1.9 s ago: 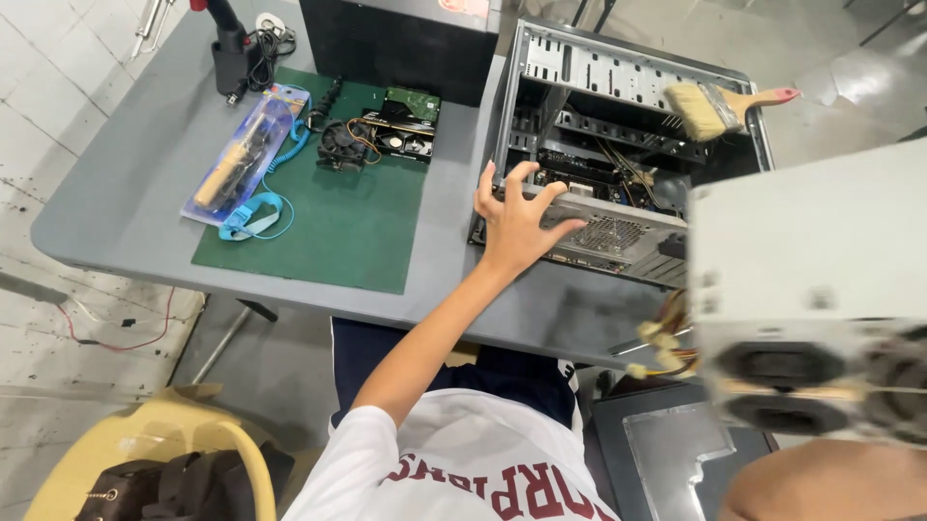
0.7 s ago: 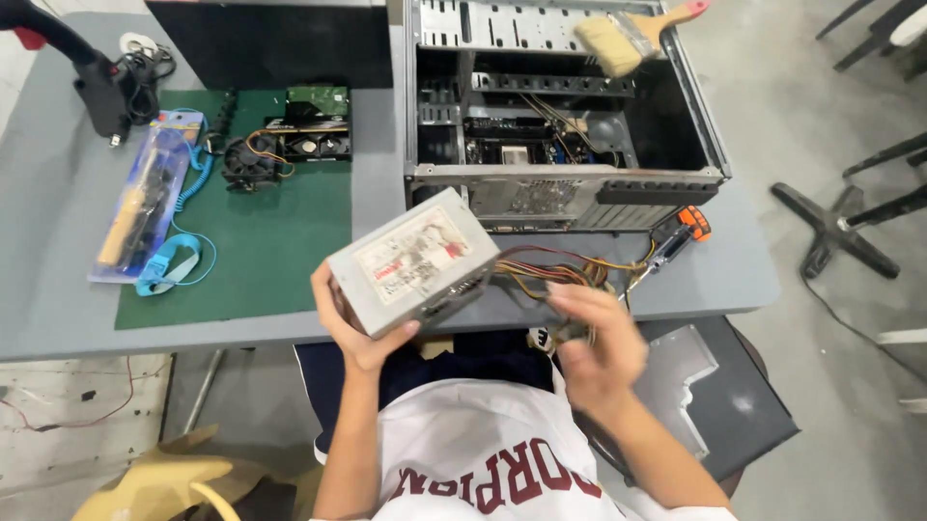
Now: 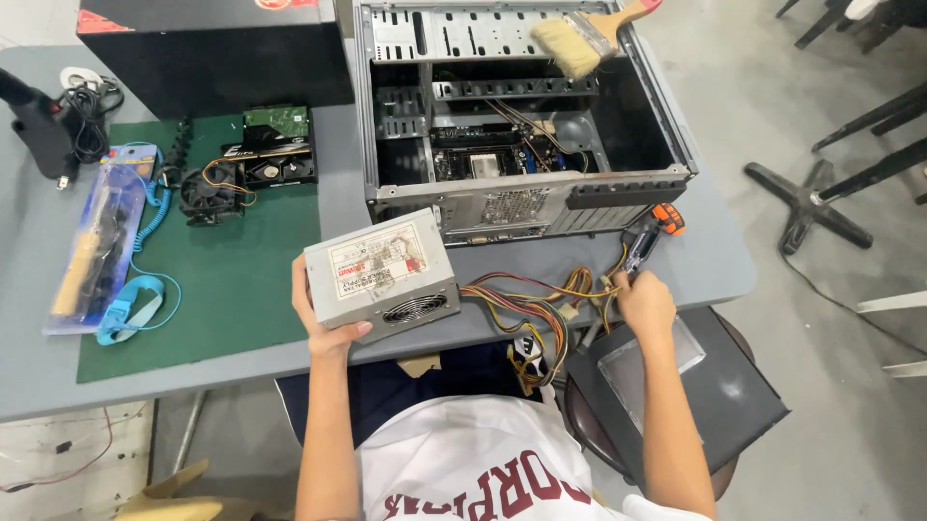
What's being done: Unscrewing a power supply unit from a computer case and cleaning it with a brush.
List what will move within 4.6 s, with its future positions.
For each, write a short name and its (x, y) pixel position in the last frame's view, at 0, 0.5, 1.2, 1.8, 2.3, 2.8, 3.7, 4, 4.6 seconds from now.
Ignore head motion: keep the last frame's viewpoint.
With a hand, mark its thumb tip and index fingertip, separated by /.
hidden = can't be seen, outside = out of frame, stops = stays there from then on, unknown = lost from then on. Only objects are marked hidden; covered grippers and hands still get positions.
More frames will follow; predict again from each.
grey power supply unit with cables: (381, 275) (393, 264) (398, 258) (398, 258) (398, 258) (398, 258) (410, 256) (418, 263) (429, 264)
black-handled screwdriver: (626, 275) (716, 271) (463, 310) (295, 237) (330, 205) stops
wooden paintbrush with red tip: (594, 33) (594, 33) (594, 33) (594, 33) (594, 33) (595, 26) (507, 375) (484, 400) (512, 321)
left hand: (373, 322)/(321, 249) (376, 308)/(332, 239) (349, 382)/(346, 327) (263, 316)/(252, 294) (316, 244)/(307, 247) (326, 248)/(310, 234) (382, 313)/(329, 248) (389, 317)/(336, 252) (408, 327)/(365, 257)
right hand: (620, 274)/(633, 295) (720, 292)/(723, 297) (491, 303)/(498, 301) (567, 257)/(585, 237) (588, 57)/(604, 24) (589, 38)/(634, 7) (474, 395)/(500, 354) (461, 423)/(469, 385) (493, 336)/(517, 293)

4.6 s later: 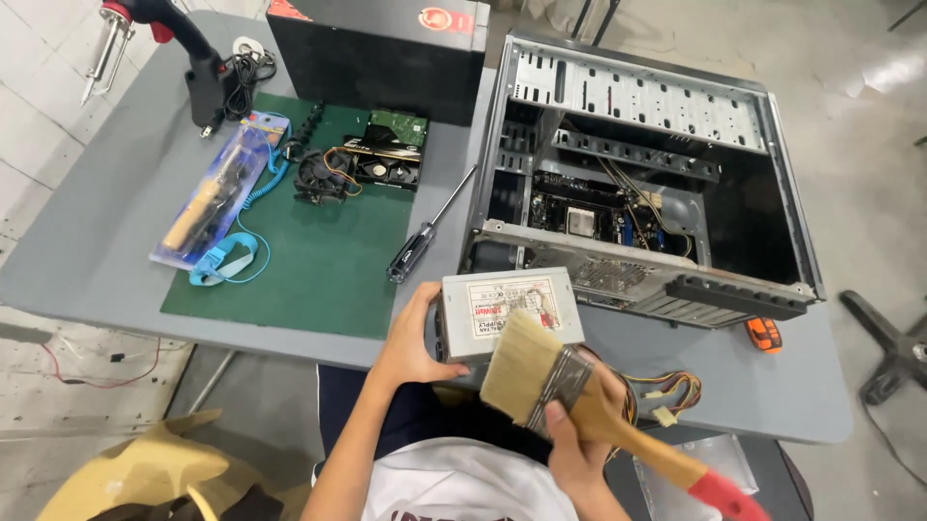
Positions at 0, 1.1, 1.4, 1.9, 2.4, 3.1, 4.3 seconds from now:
grey power supply unit with cables: (507, 311) (496, 318) (480, 324) (499, 318) (507, 317) (503, 318) (510, 313)
wooden paintbrush with red tip: (579, 398) (529, 289) (540, 299) (596, 308) (708, 356) (636, 337) (538, 412)
right hand: (557, 409)/(593, 372) (497, 308)/(491, 257) (520, 321)/(516, 276) (577, 325)/(577, 281) (732, 357)/(749, 357) (642, 307)/(626, 323) (506, 435)/(516, 421)

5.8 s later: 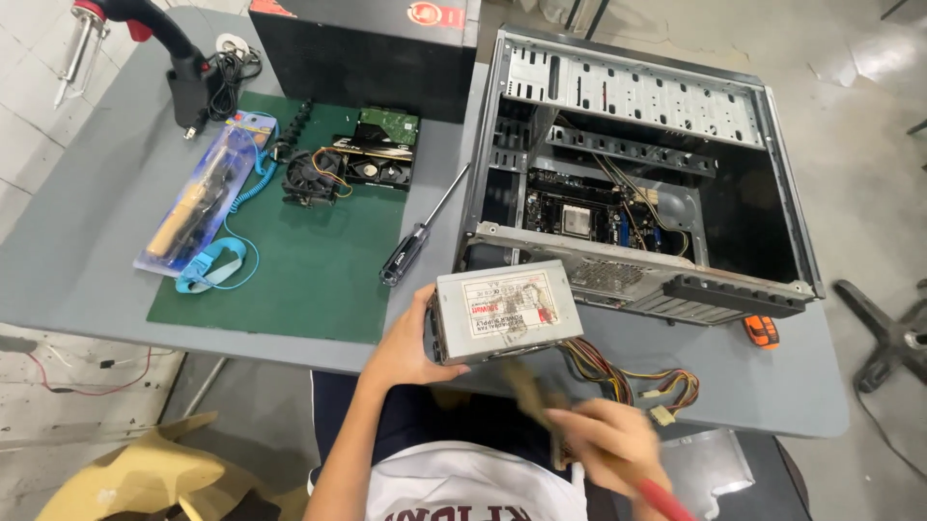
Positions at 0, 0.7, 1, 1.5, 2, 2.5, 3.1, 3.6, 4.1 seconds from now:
wooden paintbrush with red tip: (572, 431) (583, 414) (522, 422) (553, 426) (616, 434) (480, 449) (526, 428) (641, 421) (535, 408)
left hand: (462, 368)/(441, 282) (467, 365)/(445, 280) (469, 368)/(445, 281) (467, 375)/(443, 284) (465, 382)/(439, 287) (473, 386)/(440, 287) (470, 379)/(440, 285) (467, 384)/(438, 289) (463, 390)/(437, 289)
right hand: (579, 429)/(554, 417) (564, 433)/(560, 420) (524, 437)/(516, 433) (543, 444)/(553, 439) (596, 440)/(602, 442) (478, 463)/(470, 465) (523, 452)/(509, 444) (611, 425)/(610, 414) (525, 436)/(521, 426)

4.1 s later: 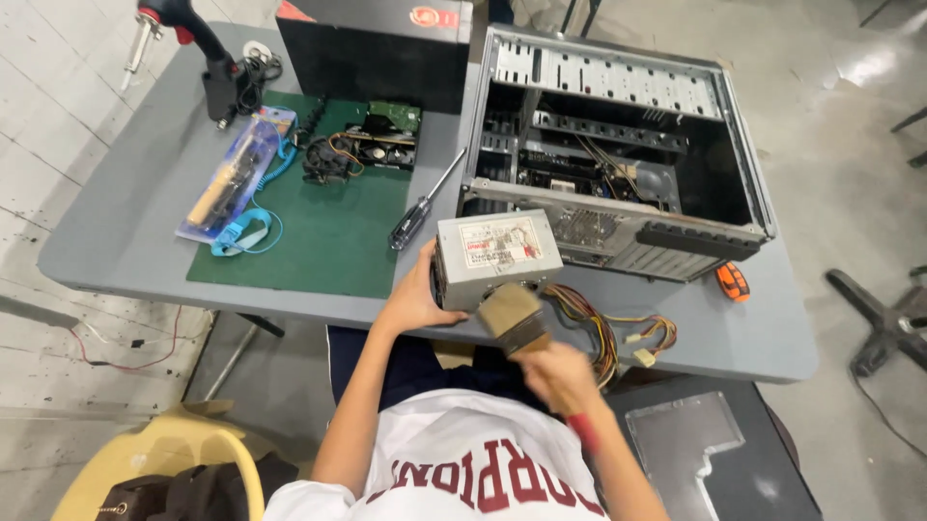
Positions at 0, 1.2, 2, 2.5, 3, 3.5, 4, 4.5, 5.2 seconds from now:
wooden paintbrush with red tip: (532, 347) (638, 338) (615, 344) (537, 351) (574, 353) (551, 348) (528, 353) (583, 351) (541, 347)
right hand: (523, 372)/(519, 364) (623, 348)/(616, 342) (592, 350)/(589, 343) (523, 370)/(514, 360) (551, 366)/(544, 355) (541, 369)/(533, 363) (526, 372)/(516, 367) (561, 364)/(559, 355) (534, 371)/(528, 363)

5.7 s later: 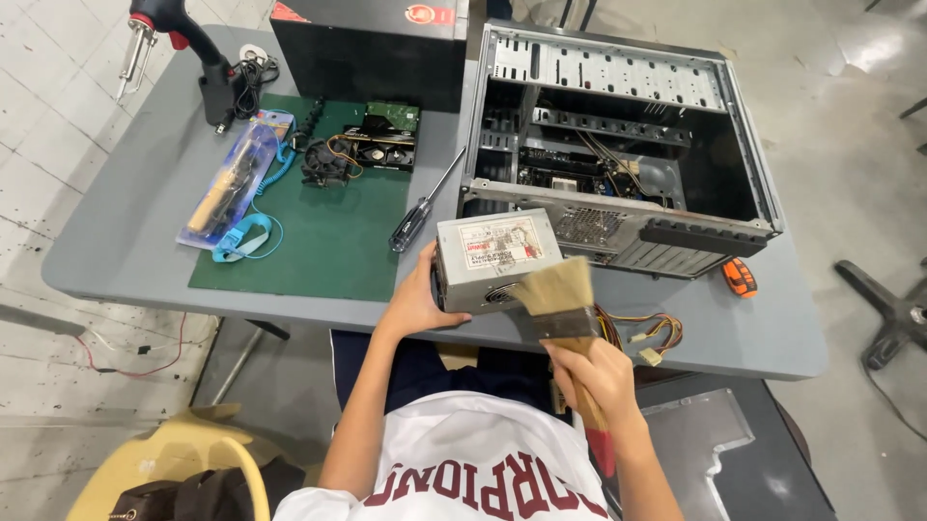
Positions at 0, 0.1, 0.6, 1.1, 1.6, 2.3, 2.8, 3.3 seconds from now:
wooden paintbrush with red tip: (568, 340) (567, 348) (499, 354) (700, 347) (500, 359) (513, 358) (517, 353) (563, 352)
left hand: (469, 318)/(440, 236) (470, 318)/(441, 237) (470, 328)/(445, 235) (459, 308)/(443, 237) (459, 302)/(445, 238) (457, 307)/(445, 240) stops
right hand: (557, 357)/(549, 353) (553, 371)/(545, 363) (502, 368)/(506, 374) (661, 354)/(660, 351) (499, 370)/(492, 374) (511, 374)/(502, 376) (510, 372)/(502, 371) (556, 370)/(546, 369)

